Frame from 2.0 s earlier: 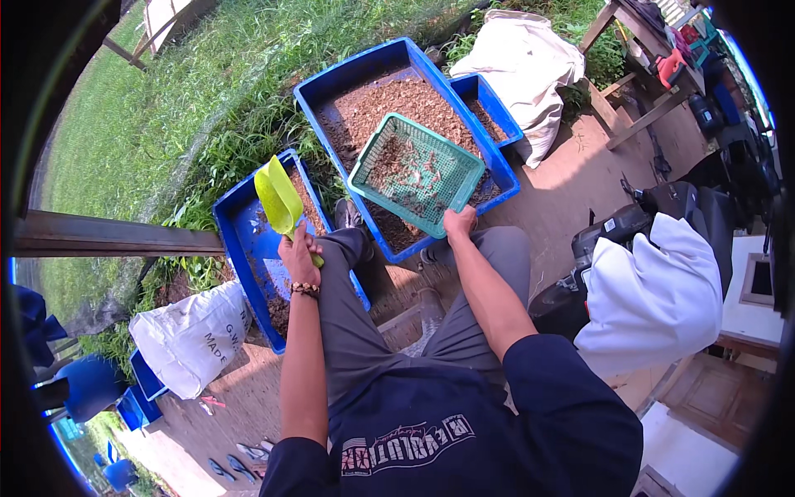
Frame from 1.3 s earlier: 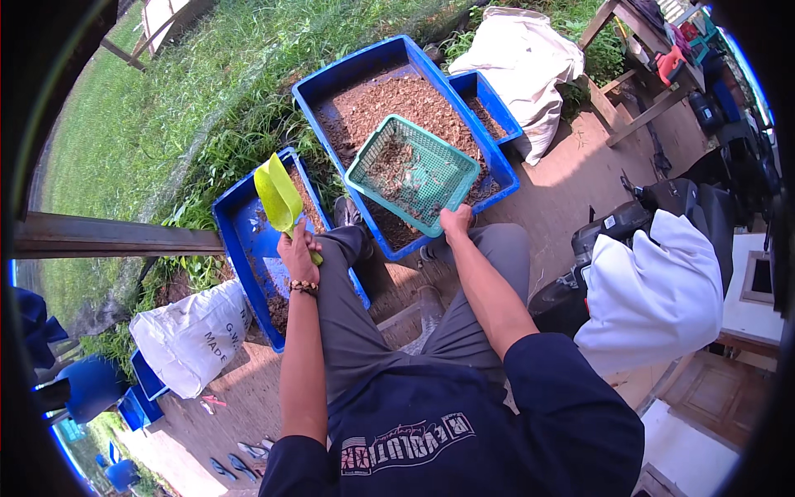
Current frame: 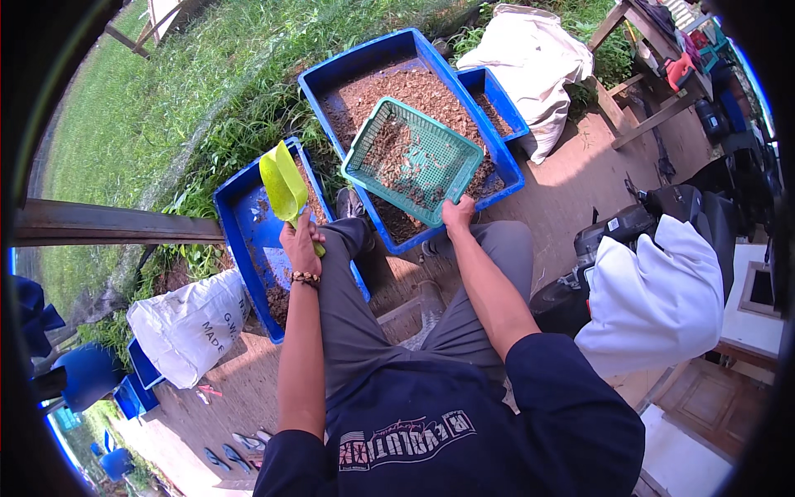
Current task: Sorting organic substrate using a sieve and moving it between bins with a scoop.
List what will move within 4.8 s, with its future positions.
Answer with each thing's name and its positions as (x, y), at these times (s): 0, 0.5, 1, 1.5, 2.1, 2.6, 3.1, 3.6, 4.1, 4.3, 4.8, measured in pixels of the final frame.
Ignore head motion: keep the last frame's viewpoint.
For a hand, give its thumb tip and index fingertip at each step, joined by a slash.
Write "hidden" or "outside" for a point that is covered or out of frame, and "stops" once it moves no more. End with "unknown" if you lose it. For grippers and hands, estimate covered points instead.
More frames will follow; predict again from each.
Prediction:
green plastic sieve basket: (412, 160) (401, 163) (414, 187) (409, 200) stops
lime green plastic scoop: hidden (276, 187) (326, 160) (331, 169) (335, 174) stops
right hand: (450, 201)/(449, 202) (449, 196)/(447, 193) (474, 203)/(472, 198) (465, 212)/(467, 206) (432, 191)/(432, 186) (435, 149)/(441, 145) (397, 185)/(402, 184) (419, 139)/(425, 136) (385, 185)/(387, 182) (380, 186)/(382, 181) (384, 188)/(386, 186)

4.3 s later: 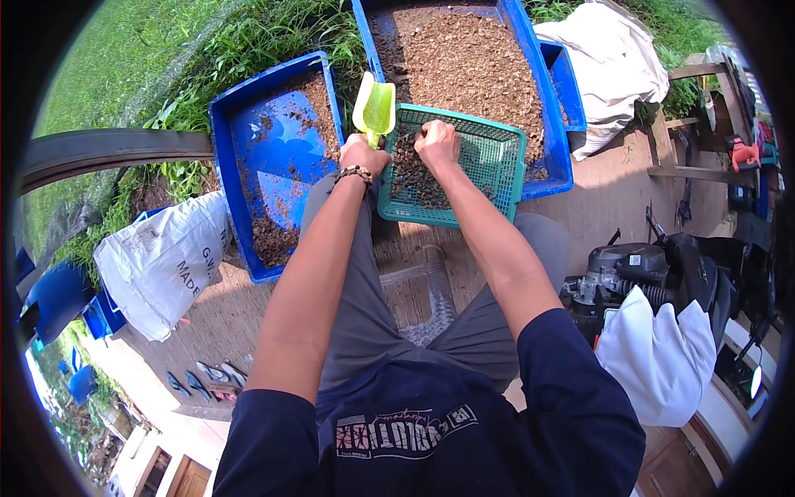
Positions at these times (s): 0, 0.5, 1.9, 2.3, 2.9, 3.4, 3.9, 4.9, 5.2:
right hand: (422, 137)/(424, 131) (426, 141)/(429, 139) (444, 176)/(438, 171) (439, 174)/(441, 171) (469, 130)/(474, 131) (466, 165)/(465, 161) (462, 161)/(466, 161) (492, 112)/(494, 107) (448, 159)/(448, 160)

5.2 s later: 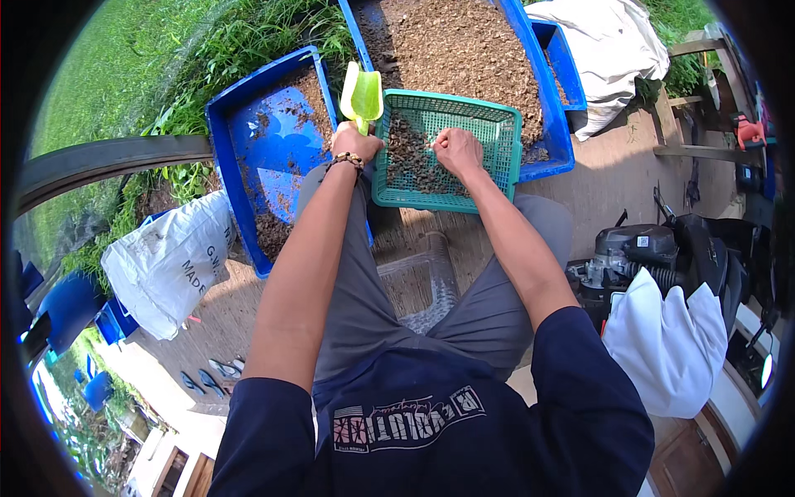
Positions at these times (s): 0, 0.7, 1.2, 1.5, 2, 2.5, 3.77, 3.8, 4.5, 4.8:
green plastic sieve basket: (446, 150) (444, 153) (445, 153) (445, 151) (446, 151) (442, 153) (195, 184) (194, 187) (204, 208) (205, 213)
lime green plastic scoop: (361, 97) (358, 100) (360, 99) (361, 99) (361, 99) (358, 100) (134, 251) (137, 258) (172, 289) (172, 296)
left hand: (382, 145)/(369, 133) (378, 147)/(364, 136) (378, 145)/(366, 135) (379, 145)/(367, 135) (382, 145)/(367, 135) (375, 145)/(361, 134) (178, 241)/(175, 240) (180, 253)/(178, 252) (210, 276)/(201, 270) (208, 282)/(203, 279)
right hand: (439, 145)/(440, 146) (434, 134)/(442, 136) (454, 164)/(444, 160) (448, 169)/(442, 166) (443, 170)/(442, 164) (480, 89)/(479, 94) (224, 70)/(248, 108) (218, 76)/(244, 118) (243, 129)/(219, 137) (251, 134)/(223, 140)

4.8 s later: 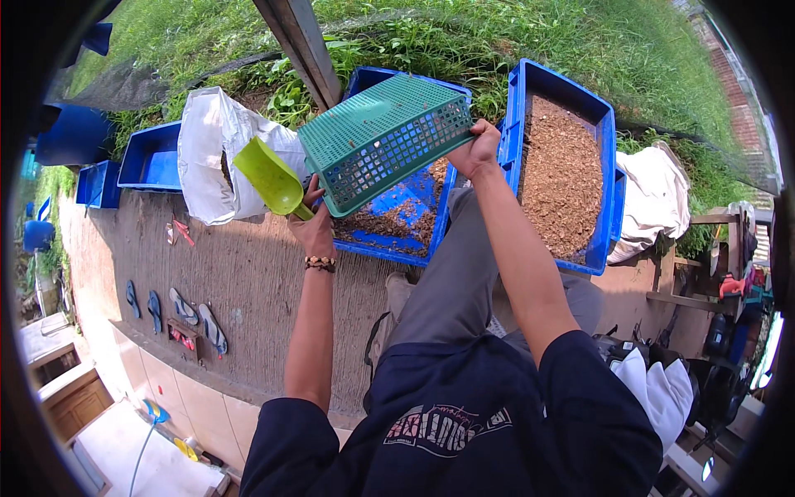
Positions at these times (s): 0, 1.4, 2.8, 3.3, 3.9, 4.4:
green plastic sieve basket: (386, 139) (556, 124) (572, 183) (543, 177) (548, 180) (585, 142)
lime green plastic scoop: (271, 179) (461, 53) (580, 203) (588, 240) (585, 236) (591, 245)
left hand: (327, 196)/(319, 189) (498, 107)/(493, 91) (559, 236)/(560, 221) (517, 191)/(501, 165) (520, 191)/(514, 184) (559, 145)/(553, 141)
right hand: (473, 122)/(443, 106) (612, 173)/(611, 170) (575, 221)/(565, 219) (579, 239)/(573, 243) (580, 242)/(570, 238) (578, 247)/(572, 249)

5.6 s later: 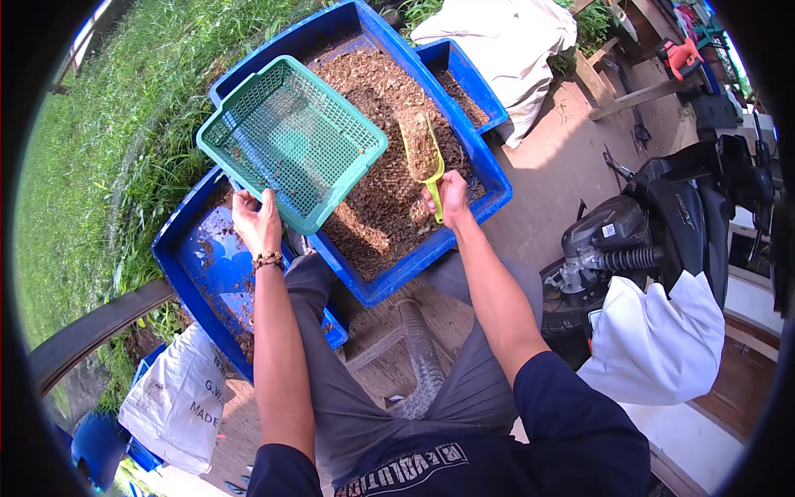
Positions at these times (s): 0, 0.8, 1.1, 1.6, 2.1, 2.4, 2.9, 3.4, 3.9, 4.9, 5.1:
green plastic sieve basket: (292, 142) (337, 148) (314, 139) (317, 127) (300, 133) (306, 138) (334, 144) (305, 135) (298, 134) (330, 141) (336, 132)
lime green plastic scoop: (422, 153) (459, 140) (440, 145) (412, 153) (421, 156) (441, 134) (428, 93) (389, 85) (397, 165) (365, 107) (440, 95)
left hand: (266, 190)/(259, 196) (304, 186)/(292, 189) (284, 186)/(277, 191) (286, 173)/(279, 178) (276, 181)/(269, 187) (283, 183)/(276, 187) (302, 186)/(294, 190) (274, 184)/(265, 189) (272, 183)/(262, 186) (311, 183)/(301, 186) (312, 176)/(303, 182)
right hand: (443, 172)/(428, 183) (456, 168)/(449, 180) (437, 162)/(448, 174) (413, 176)/(422, 169) (444, 155)/(439, 187) (470, 136)/(457, 171) (426, 129)/(438, 140) (397, 108)/(408, 115) (405, 163)/(404, 183) (383, 146)/(405, 142) (445, 125)/(452, 139)

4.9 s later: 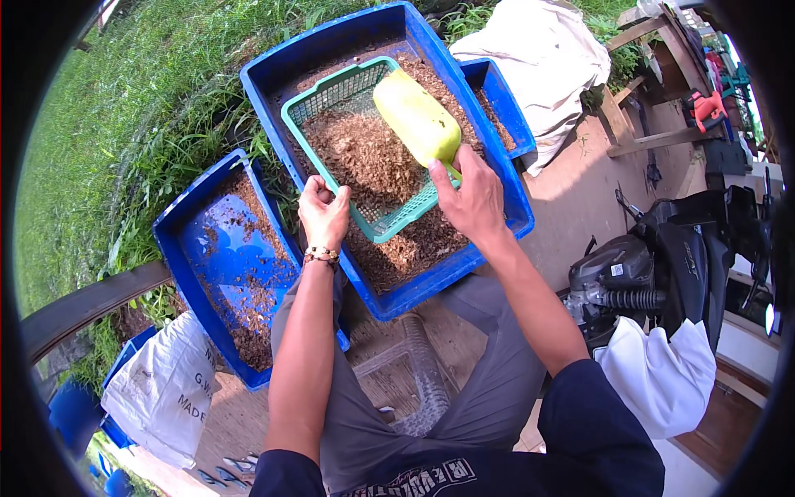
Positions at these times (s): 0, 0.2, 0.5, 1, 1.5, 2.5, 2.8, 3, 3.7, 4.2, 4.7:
green plastic sieve basket: (369, 147) (378, 139) (349, 132) (337, 126) (338, 128) (345, 134) (347, 131) (343, 131) (355, 136) (385, 146) (384, 158)
lime green plastic scoop: (419, 121) (487, 119) (458, 203) (420, 176) (468, 167) (461, 174) (435, 168) (426, 180) (463, 148) (489, 170) (454, 222)
left hand: (343, 187)/(331, 189) (346, 181)/(336, 185) (324, 175)/(313, 180) (313, 171)/(302, 177) (317, 174)/(306, 180) (320, 178)/(310, 182) (320, 174)/(310, 177) (316, 175)/(307, 178) (333, 178)/(321, 183) (351, 184)/(343, 186) (345, 192)/(334, 196)
right hand: (433, 165)/(452, 164) (489, 150)/(490, 165) (454, 221)/(451, 236) (425, 187)/(405, 200) (492, 182)/(469, 199) (450, 190)/(449, 205) (424, 185)/(427, 205) (429, 192)/(414, 206) (474, 182)/(470, 205) (483, 202)/(490, 210) (491, 162)/(483, 165)

